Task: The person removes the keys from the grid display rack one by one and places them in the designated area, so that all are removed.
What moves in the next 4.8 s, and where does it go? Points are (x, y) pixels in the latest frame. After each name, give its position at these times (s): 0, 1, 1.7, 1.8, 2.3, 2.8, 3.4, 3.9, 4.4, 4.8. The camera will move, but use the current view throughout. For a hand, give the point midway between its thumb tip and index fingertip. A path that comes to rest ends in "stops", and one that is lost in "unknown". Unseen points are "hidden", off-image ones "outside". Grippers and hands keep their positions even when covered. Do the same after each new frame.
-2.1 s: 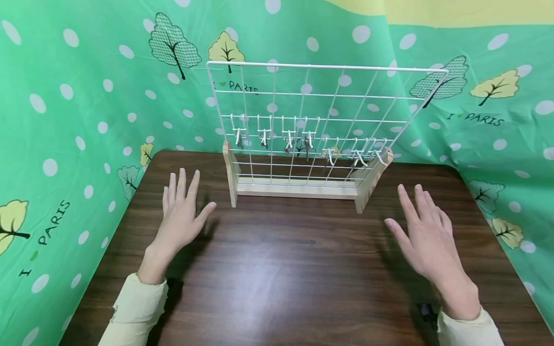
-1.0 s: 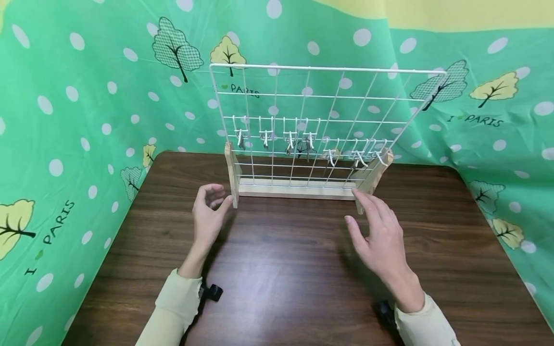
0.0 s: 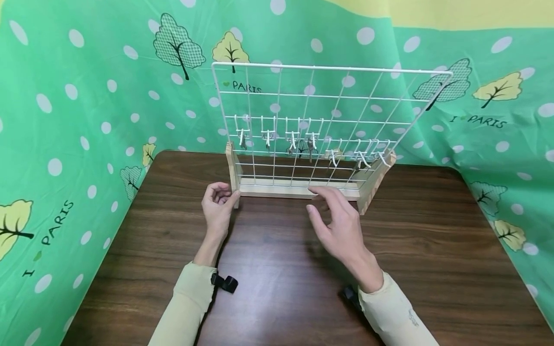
right hand: (318, 197) (278, 179) (259, 162) (255, 160) (250, 149) (250, 143) (247, 140) (247, 139) (248, 139) (251, 140)

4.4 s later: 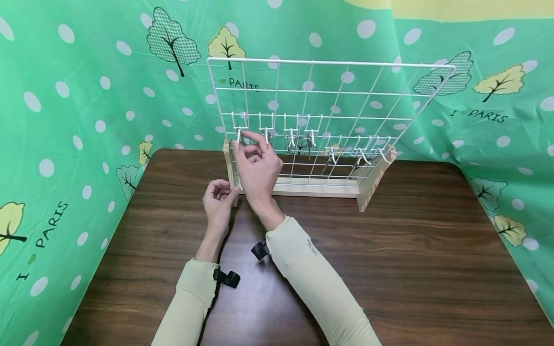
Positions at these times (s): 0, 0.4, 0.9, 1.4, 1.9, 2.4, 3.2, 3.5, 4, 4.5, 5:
small silver key with ring: (241, 139) (241, 140) (241, 143) (242, 147) (242, 150) (243, 161) (244, 186) (247, 189) (251, 202) (248, 210) (248, 218)
right hand: (245, 137) (249, 138) (249, 141) (249, 144) (251, 146) (250, 156) (257, 181) (259, 185) (262, 197) (259, 207) (258, 212)

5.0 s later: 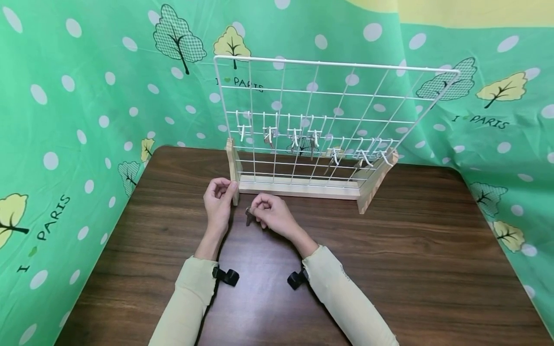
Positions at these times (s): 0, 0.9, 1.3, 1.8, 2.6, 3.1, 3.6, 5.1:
right hand: (259, 211) (262, 209) (261, 209) (260, 211) (255, 217) (253, 218) (253, 218) (258, 198)

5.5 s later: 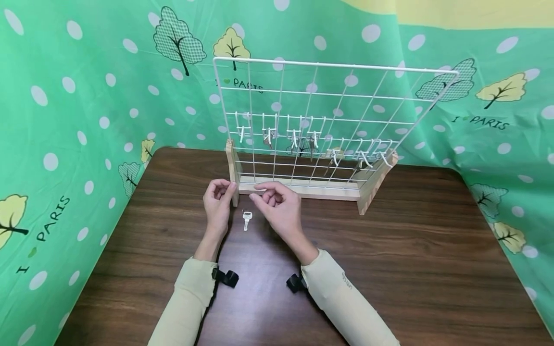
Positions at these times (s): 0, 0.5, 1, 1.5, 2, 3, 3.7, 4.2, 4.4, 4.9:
small silver key with ring: (268, 138) (268, 138) (268, 138) (268, 138) (268, 138) (269, 141) (268, 144) (268, 149) stops
right hand: (261, 192) (270, 180) (276, 161) (277, 147) (277, 139) (277, 136) (276, 140) (277, 145) stops

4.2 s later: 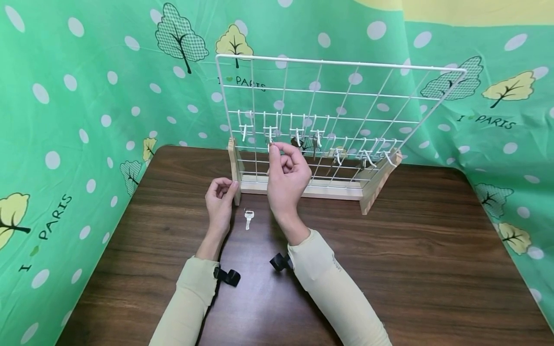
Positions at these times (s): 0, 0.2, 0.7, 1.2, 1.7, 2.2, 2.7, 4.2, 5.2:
small silver key with ring: (271, 148) (271, 149) (271, 150) (270, 159) (275, 166) (274, 173) (273, 178) (270, 207) (263, 217)
right hand: (280, 144) (281, 145) (281, 148) (280, 154) (287, 159) (290, 163) (287, 169) (283, 200) (277, 210)

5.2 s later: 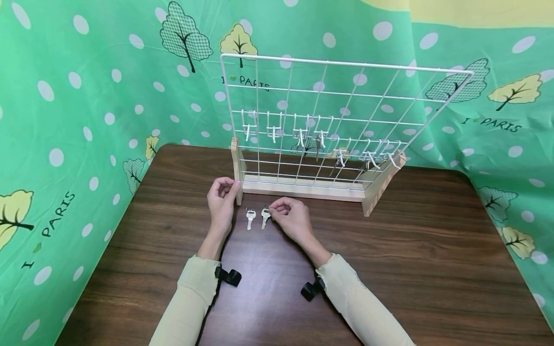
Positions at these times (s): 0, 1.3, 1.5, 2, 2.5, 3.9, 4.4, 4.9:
right hand: (279, 211) (273, 216) (273, 216) (270, 217) (270, 217) (273, 212) (278, 203) (283, 196)

